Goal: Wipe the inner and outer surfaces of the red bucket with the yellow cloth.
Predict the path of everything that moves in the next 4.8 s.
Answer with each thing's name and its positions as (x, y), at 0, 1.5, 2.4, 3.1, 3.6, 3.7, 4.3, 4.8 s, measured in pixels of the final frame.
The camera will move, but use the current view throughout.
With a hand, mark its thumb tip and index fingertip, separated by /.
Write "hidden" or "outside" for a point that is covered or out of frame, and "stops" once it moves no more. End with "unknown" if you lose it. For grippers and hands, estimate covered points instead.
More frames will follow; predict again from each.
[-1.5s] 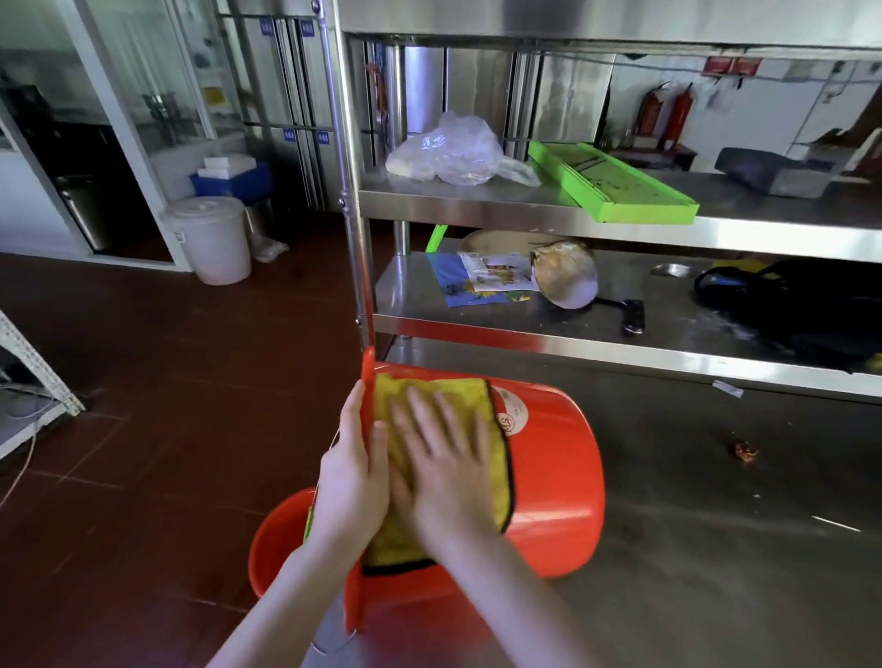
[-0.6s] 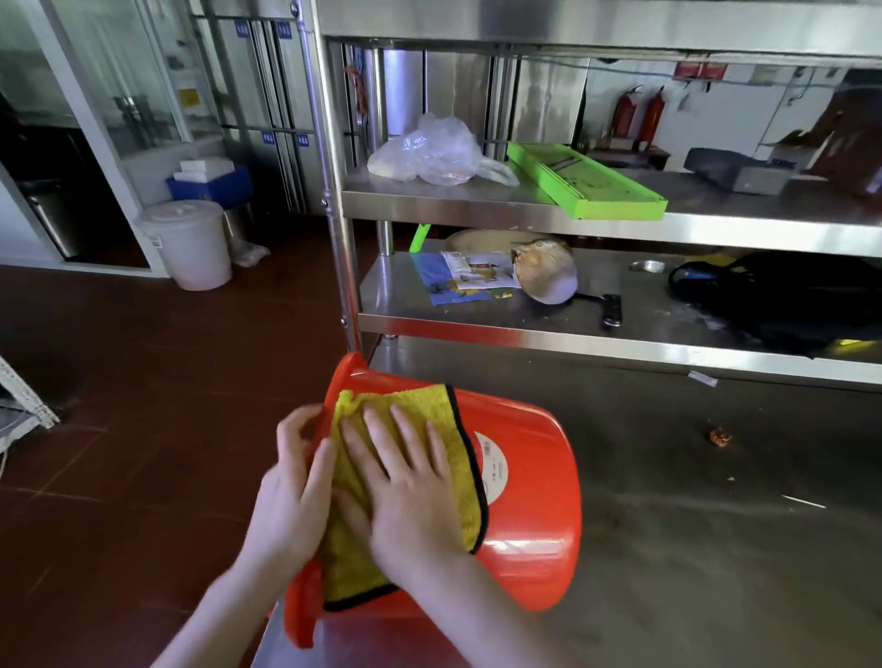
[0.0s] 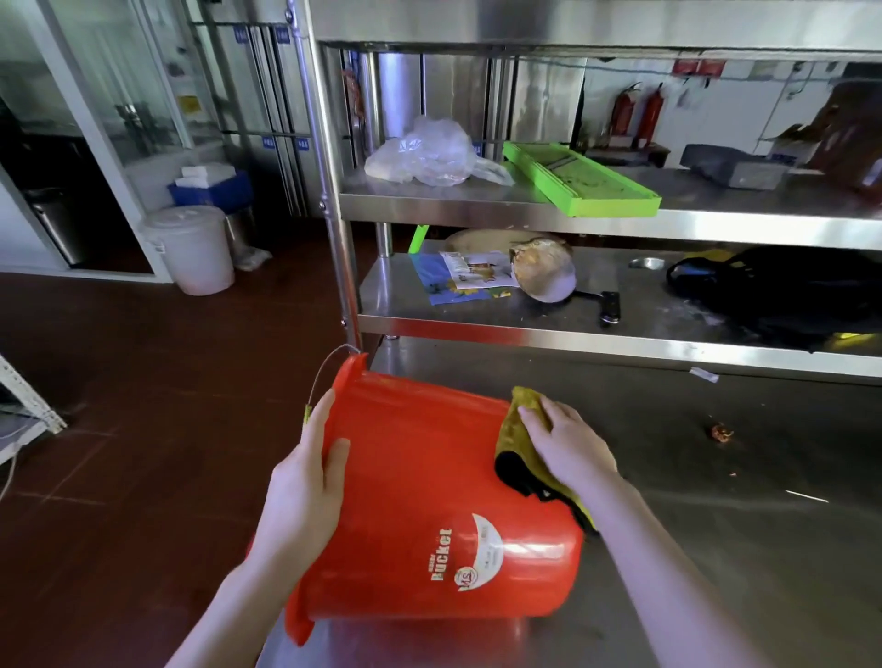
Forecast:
red plastic bucket: (430, 499) (408, 466) (398, 480) (411, 497) (403, 495) (402, 499) (396, 486) (388, 434)
yellow cloth with black trim: (537, 455) (503, 426) (379, 448) (498, 438) (472, 486) (511, 457) (458, 485) (539, 607)
left hand: (341, 435)/(332, 385) (322, 445)/(299, 390) (296, 437)/(288, 394) (306, 442)/(301, 392) (305, 430)/(303, 394) (301, 440)/(299, 402) (328, 431)/(306, 347) (372, 433)/(385, 335)
right hand: (524, 407)/(539, 397) (484, 389)/(490, 370) (309, 437)/(323, 381) (484, 393)/(492, 393) (414, 471)/(425, 421) (466, 425)/(480, 398) (417, 511)/(411, 436) (529, 567)/(498, 515)

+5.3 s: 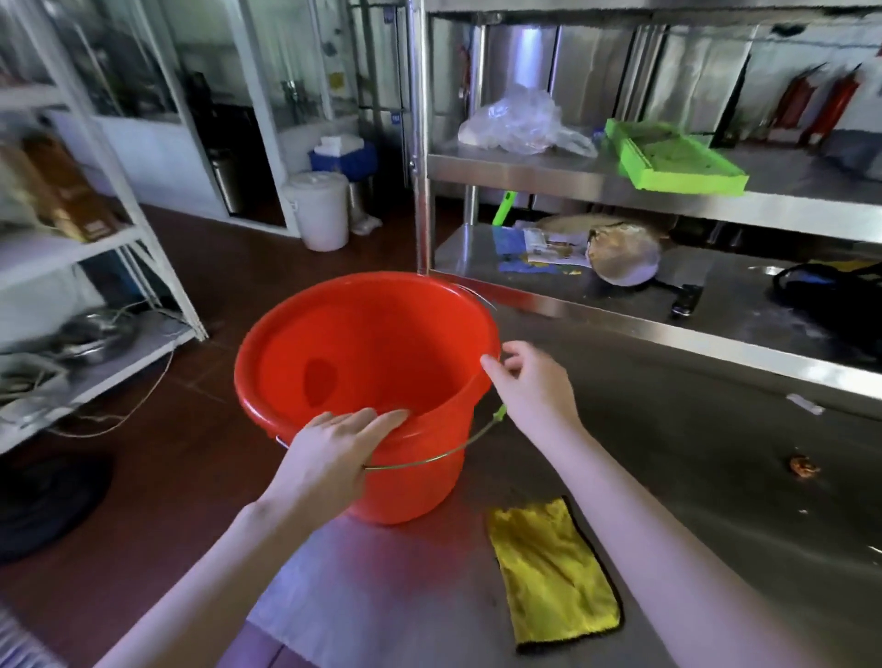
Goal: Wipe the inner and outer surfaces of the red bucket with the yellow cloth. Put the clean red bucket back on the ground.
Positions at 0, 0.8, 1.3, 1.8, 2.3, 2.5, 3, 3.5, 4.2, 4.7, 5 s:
red plastic bucket: (375, 386) (245, 386) (116, 451) (167, 448) (200, 446) (214, 466) (233, 482) stops
red plastic bucket: (369, 478) (369, 478) (369, 478) (369, 478) (369, 478) (369, 478) (369, 478) (365, 483) (343, 487) (297, 426) (227, 382)
left hand: (358, 462)/(403, 412) (113, 458)/(106, 433) outside (67, 494)/(69, 483) (126, 480)/(123, 474) (149, 496)/(147, 489) (179, 506)/(176, 500) (278, 474)/(282, 467) (287, 482)/(288, 476) (216, 450)/(219, 437) (104, 437)/(103, 414)
right hand: (482, 354)/(497, 347) (337, 373)/(352, 332) (194, 447)/(217, 411) (228, 447)/(243, 424) (247, 445)/(242, 426) (256, 462)/(265, 451) (268, 485)/(281, 478) (355, 503)/(375, 505) (364, 495)/(373, 498) (322, 443)/(338, 441) (248, 409)/(262, 399)

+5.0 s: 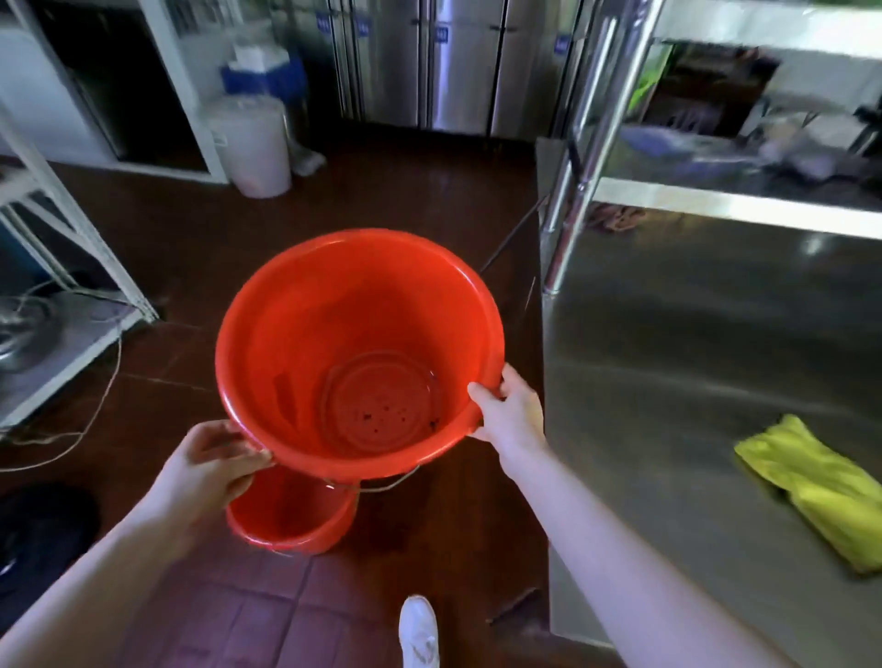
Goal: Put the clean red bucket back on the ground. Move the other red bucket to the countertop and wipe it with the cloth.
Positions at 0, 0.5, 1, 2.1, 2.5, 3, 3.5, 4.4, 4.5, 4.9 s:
red plastic bucket: (361, 355) (571, 273) (657, 328) (723, 292) (742, 299) (726, 304) (726, 293) (726, 315) (719, 318) (745, 313)
yellow cloth with black trim: (820, 489) (820, 489) (820, 489) outside outside outside outside outside outside outside
left hand: (269, 459)/(250, 428) (485, 387)/(452, 335) (733, 357)/(649, 330) outside outside (823, 265)/(813, 293) (859, 275)/(841, 316) outside/(786, 312) (842, 327)/(760, 310) outside/(864, 358)
right hand: (473, 382)/(478, 366) outside outside outside outside outside outside outside outside outside

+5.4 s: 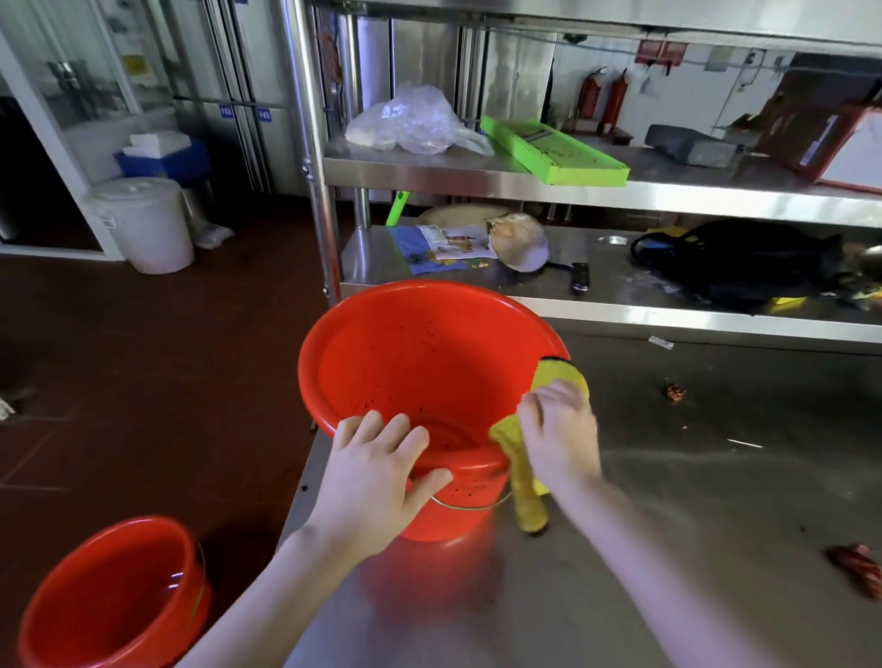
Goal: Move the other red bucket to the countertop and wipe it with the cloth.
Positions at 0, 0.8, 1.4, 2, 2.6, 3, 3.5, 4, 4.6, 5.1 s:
red plastic bucket: (433, 402) (450, 398) (443, 400) (456, 410) (439, 411) (456, 413) (444, 412) (436, 414) (444, 417) (427, 419)
yellow cloth with black trim: (540, 434) (522, 479) (529, 464) (561, 451) (553, 440) (574, 435) (532, 486) (528, 469) (537, 471) (551, 424)
left hand: (444, 466)/(412, 458) (448, 475)/(432, 465) (466, 484)/(446, 474) (425, 465)/(410, 455) (460, 483)/(444, 475) (387, 450)/(395, 428) (452, 486)/(438, 486) (454, 491)/(451, 480) (418, 488)/(400, 472) (386, 484)/(358, 460)
right hand: (529, 389)/(535, 426) (493, 429)/(491, 463) (501, 424)/(502, 462) (550, 404)/(556, 443) (536, 396)/(547, 437) (550, 396)/(565, 427) (476, 443)/(488, 482) (485, 431)/(502, 474) (508, 432)/(511, 468) (544, 395)/(552, 425)

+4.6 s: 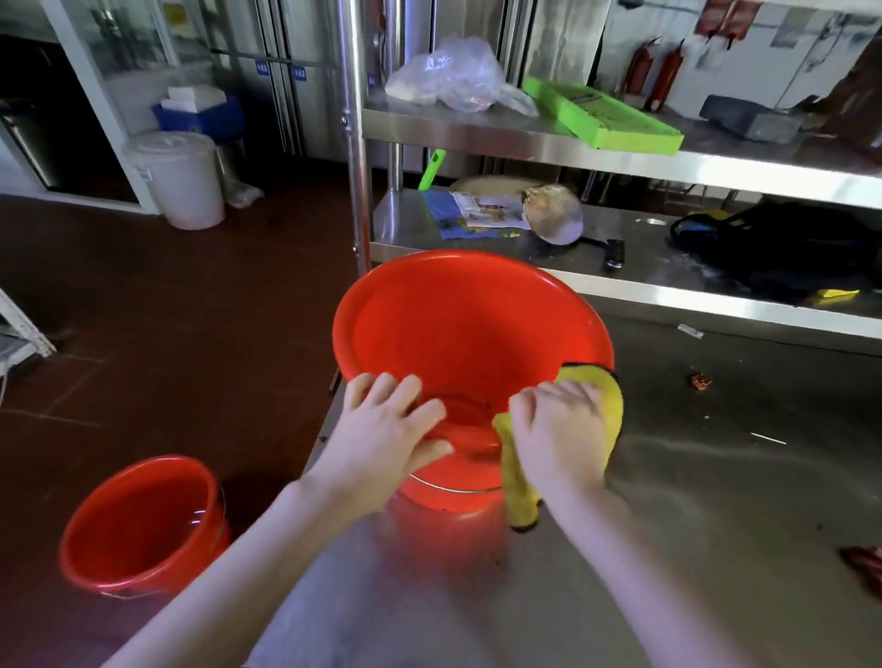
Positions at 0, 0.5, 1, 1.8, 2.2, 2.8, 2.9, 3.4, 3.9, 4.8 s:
red plastic bucket: (469, 375) (451, 376) (452, 380) (470, 379) (462, 377) (433, 394) (429, 389) (445, 378) (457, 374) (474, 373)
yellow cloth with black trim: (558, 434) (575, 392) (557, 423) (592, 404) (536, 466) (509, 510) (507, 502) (480, 484) (476, 465) (447, 452)
left hand: (439, 439)/(421, 424) (409, 432)/(382, 409) (383, 426)/(374, 400) (379, 403)/(381, 380) (405, 449)/(394, 423) (297, 379)/(249, 313) (295, 381)/(244, 319) (335, 409)/(297, 369) (352, 424)/(306, 406) (368, 448)/(319, 433)
right hand: (532, 394)/(532, 429) (570, 362)/(575, 393) (536, 394)/(544, 419) (580, 375)/(582, 402) (475, 410)/(488, 455) (381, 528)/(421, 525) (388, 525)/(425, 522) (436, 528)/(443, 503) (440, 451)/(460, 421) (414, 436)/(430, 406)

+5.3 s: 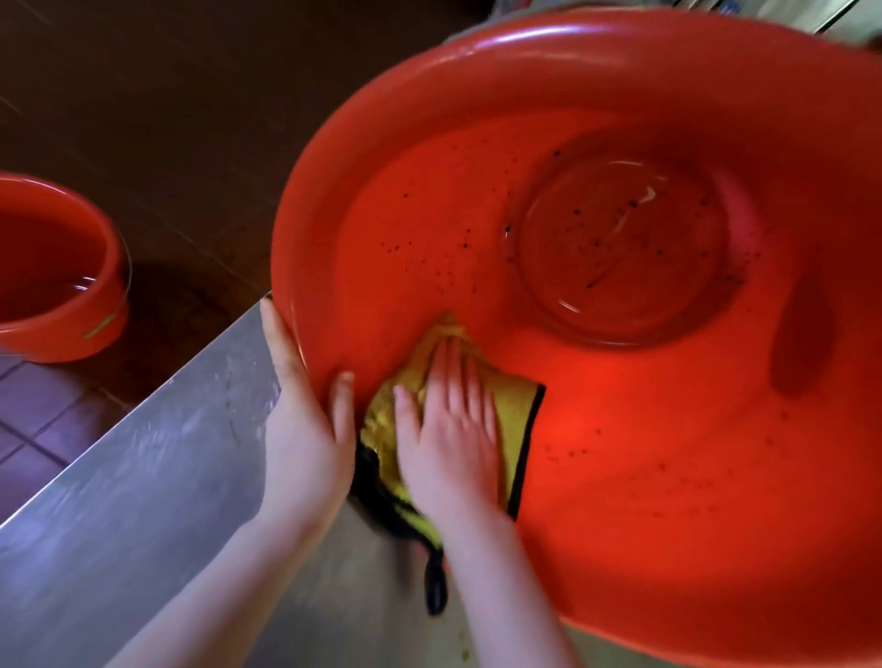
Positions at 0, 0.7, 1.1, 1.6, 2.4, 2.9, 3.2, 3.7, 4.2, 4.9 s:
red plastic bucket: (599, 331) (619, 315) (665, 378) (647, 353) (638, 343) (659, 355) (644, 358) (624, 333) (620, 331) (674, 398)
yellow cloth with black trim: (448, 434) (509, 351) (587, 419) (483, 432) (502, 386) (544, 379) (552, 410) (536, 370) (481, 399) (598, 419)
left hand: (346, 368)/(264, 303) (332, 280)/(323, 189) (402, 380)/(372, 319) (380, 378)/(348, 340) (382, 388)/(350, 346) (388, 302)/(365, 189) (387, 385)/(355, 313) (377, 384)/(345, 336) (377, 392)/(341, 341) (433, 390)/(398, 315)
right hand: (405, 388)/(446, 342) (490, 305)/(517, 288) (558, 367)/(588, 350) (450, 376)/(494, 344) (486, 332)/(524, 315) (518, 336)/(546, 317) (521, 360)/(554, 339) (511, 319)/(540, 309) (456, 347)/(495, 317) (562, 371)/(589, 352)

